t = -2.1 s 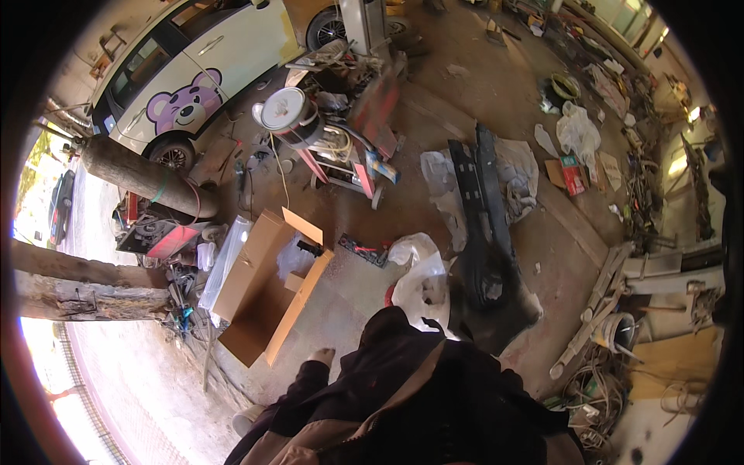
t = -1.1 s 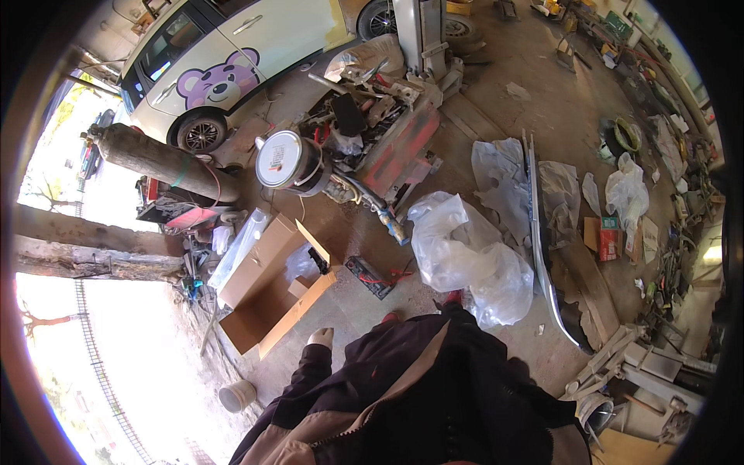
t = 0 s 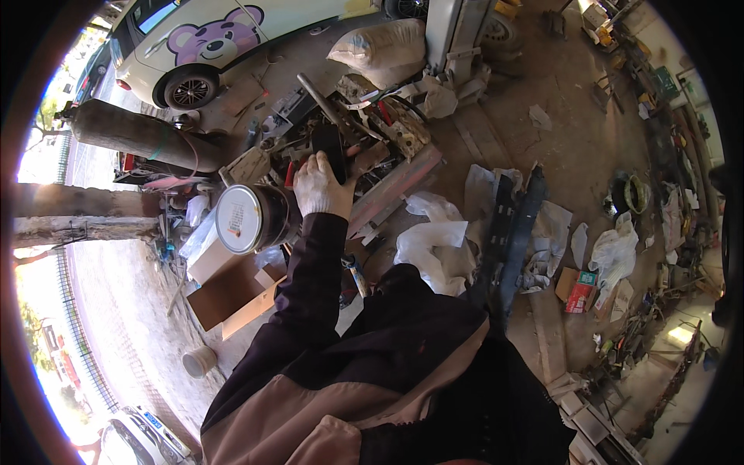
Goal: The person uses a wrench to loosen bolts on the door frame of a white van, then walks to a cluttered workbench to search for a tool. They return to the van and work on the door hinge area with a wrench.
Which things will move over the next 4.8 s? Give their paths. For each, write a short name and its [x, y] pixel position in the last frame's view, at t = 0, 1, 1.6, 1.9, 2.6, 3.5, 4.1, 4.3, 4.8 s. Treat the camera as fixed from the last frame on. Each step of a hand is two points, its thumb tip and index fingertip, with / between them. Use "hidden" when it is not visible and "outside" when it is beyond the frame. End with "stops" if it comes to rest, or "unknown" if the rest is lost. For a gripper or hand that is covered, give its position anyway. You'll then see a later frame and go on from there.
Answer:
black smartphone: [329, 149] [313, 136] [325, 149] [325, 149] [325, 149] [325, 149] hidden hidden hidden
left hand: [352, 177]/[318, 152] [311, 160]/[305, 156] [331, 221]/[316, 198] [335, 201]/[330, 199] [371, 215]/[361, 193] [370, 315]/[366, 307] [388, 340]/[390, 331] [385, 344]/[389, 336] [400, 364]/[405, 355]
right hand: [498, 326]/[493, 328] [502, 310]/[501, 309] [500, 313]/[502, 309] [500, 310]/[503, 305] [501, 309]/[501, 309] [444, 392]/[439, 394] [406, 419]/[401, 420] [386, 422]/[378, 420] [390, 432]/[385, 431]

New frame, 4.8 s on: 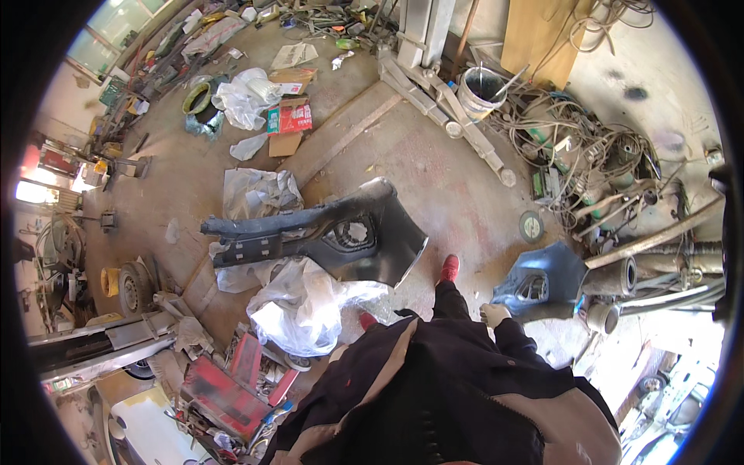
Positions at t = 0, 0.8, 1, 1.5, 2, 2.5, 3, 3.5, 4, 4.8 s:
left hand: [360, 350]/[357, 341] [392, 278]/[388, 284] [388, 242]/[385, 251] [340, 135]/[338, 142] [325, 99]/[326, 108] [271, 64]/[269, 72] [277, 21]/[276, 28] outside/[271, 1] outside outside
right hand: [481, 306]/[481, 313] [525, 261]/[526, 260] [521, 244]/[520, 244] [485, 114]/[487, 118] [430, 57]/[431, 61] [396, 35]/[398, 40] [368, 10]/[372, 16] outside outside outside

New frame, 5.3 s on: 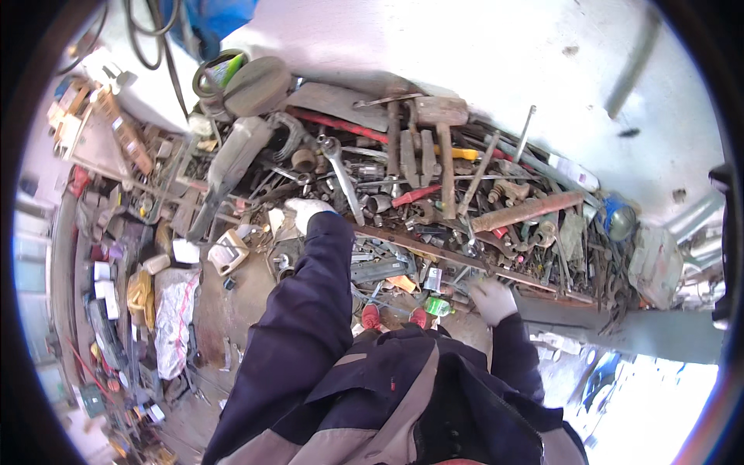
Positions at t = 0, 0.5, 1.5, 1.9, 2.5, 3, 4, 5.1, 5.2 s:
left hand: [307, 206]/[289, 200] [306, 216]/[296, 209] [271, 214]/[263, 212] [285, 204]/[276, 201] [282, 205]/[273, 201] [280, 207]/[272, 202] [290, 209]/[282, 202] [291, 220]/[283, 211] [292, 219]/[284, 211]
right hand: [473, 294]/[471, 290] [459, 293]/[457, 284] [486, 294]/[486, 285] [485, 292]/[485, 281] [499, 297]/[502, 286] [497, 296]/[500, 285] [545, 298]/[545, 292] [576, 255]/[581, 247] [575, 254]/[579, 246]

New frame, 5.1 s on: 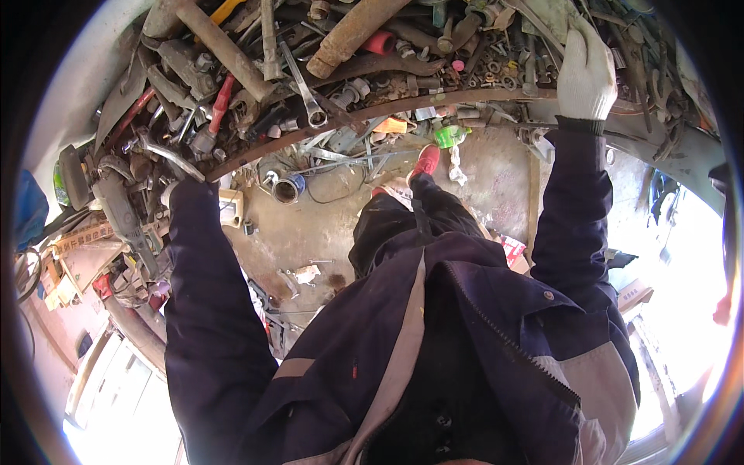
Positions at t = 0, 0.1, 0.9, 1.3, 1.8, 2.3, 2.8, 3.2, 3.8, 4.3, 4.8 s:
rusty steel bar tool: [269, 29] [269, 29] [269, 29] [269, 29] [269, 29] [269, 29] [291, 20] outside outside stops
left hand: [201, 187]/[193, 184] [201, 186]/[194, 183] [211, 179]/[204, 173] [207, 173]/[197, 170] [203, 165]/[198, 167] [206, 175]/[205, 177] [223, 171]/[205, 177] [210, 174]/[202, 177] [206, 175]/[204, 176] [200, 168]/[201, 168] [207, 158]/[200, 162]
right hand: [578, 34]/[582, 20] [576, 32]/[578, 18] [570, 26]/[575, 20] [565, 23]/[573, 11] [562, 30]/[570, 21] [282, 14]/[239, 4] outside outside [298, 32]/[307, 26] [298, 32]/[311, 29] [302, 30]/[313, 25]

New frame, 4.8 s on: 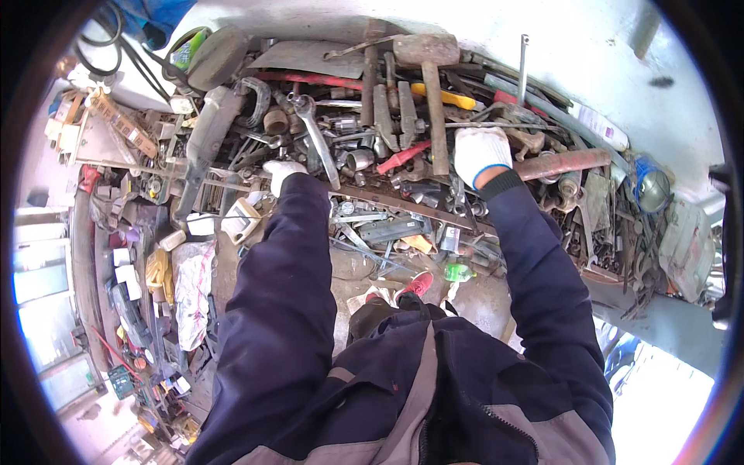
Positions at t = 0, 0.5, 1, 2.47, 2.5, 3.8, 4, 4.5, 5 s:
chrome socket wrench: [522, 70] [522, 70] [522, 70] [522, 70] [522, 70] [524, 58] [525, 56] [549, 56] [591, 109]
left hand: [287, 167]/[277, 165] [294, 165]/[283, 167] [280, 171]/[276, 170] [273, 180]/[269, 179] [274, 180]/[269, 179] [292, 166]/[277, 165] [290, 168]/[278, 168] [285, 174]/[276, 173] [296, 181]/[278, 175]
right hand: [460, 143]/[465, 145] [470, 150]/[473, 148] [532, 157]/[518, 152] [499, 120]/[514, 105] [499, 120]/[515, 107] [488, 98]/[489, 99] [488, 98]/[488, 98] [493, 81]/[499, 82] [494, 94]/[508, 98]

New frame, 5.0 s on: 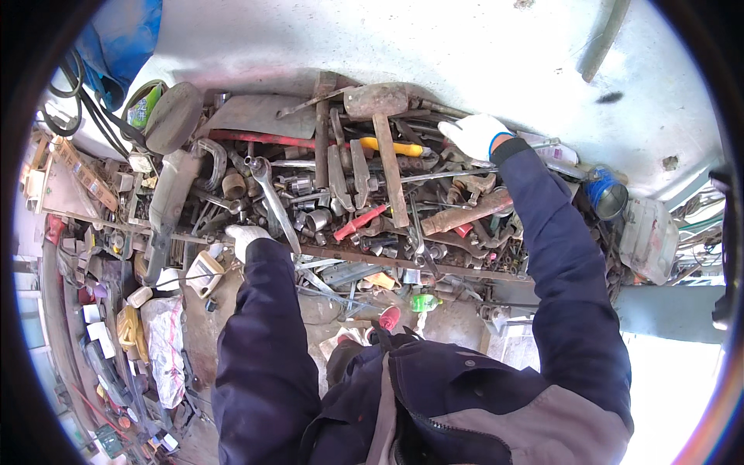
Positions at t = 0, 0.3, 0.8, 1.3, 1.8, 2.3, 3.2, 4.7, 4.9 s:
long grey metal pipe: [560, 169] [560, 169] [560, 169] [560, 169] [560, 169] [560, 169] [560, 169] [558, 159] [589, 150]
blue tin can: [606, 194] [606, 194] [606, 194] [606, 194] [606, 194] [606, 194] [593, 198] [597, 206] [591, 206]
chrome socket wrench: [539, 144] [523, 127] stops
left hand: [256, 235]/[238, 231] [252, 238]/[242, 234] [241, 230]/[235, 230] [244, 228]/[238, 226] [245, 230]/[238, 230] [245, 232]/[237, 231] [221, 233]/[232, 236] [438, 138]/[435, 127] [474, 125]/[473, 110]
right hand: [443, 135]/[456, 136] [443, 137]/[445, 130] [426, 120]/[443, 134] [421, 114]/[439, 130] [432, 126]/[435, 124] [424, 130]/[437, 131] [595, 207]/[606, 185] [611, 219]/[602, 226] [612, 209]/[604, 217]

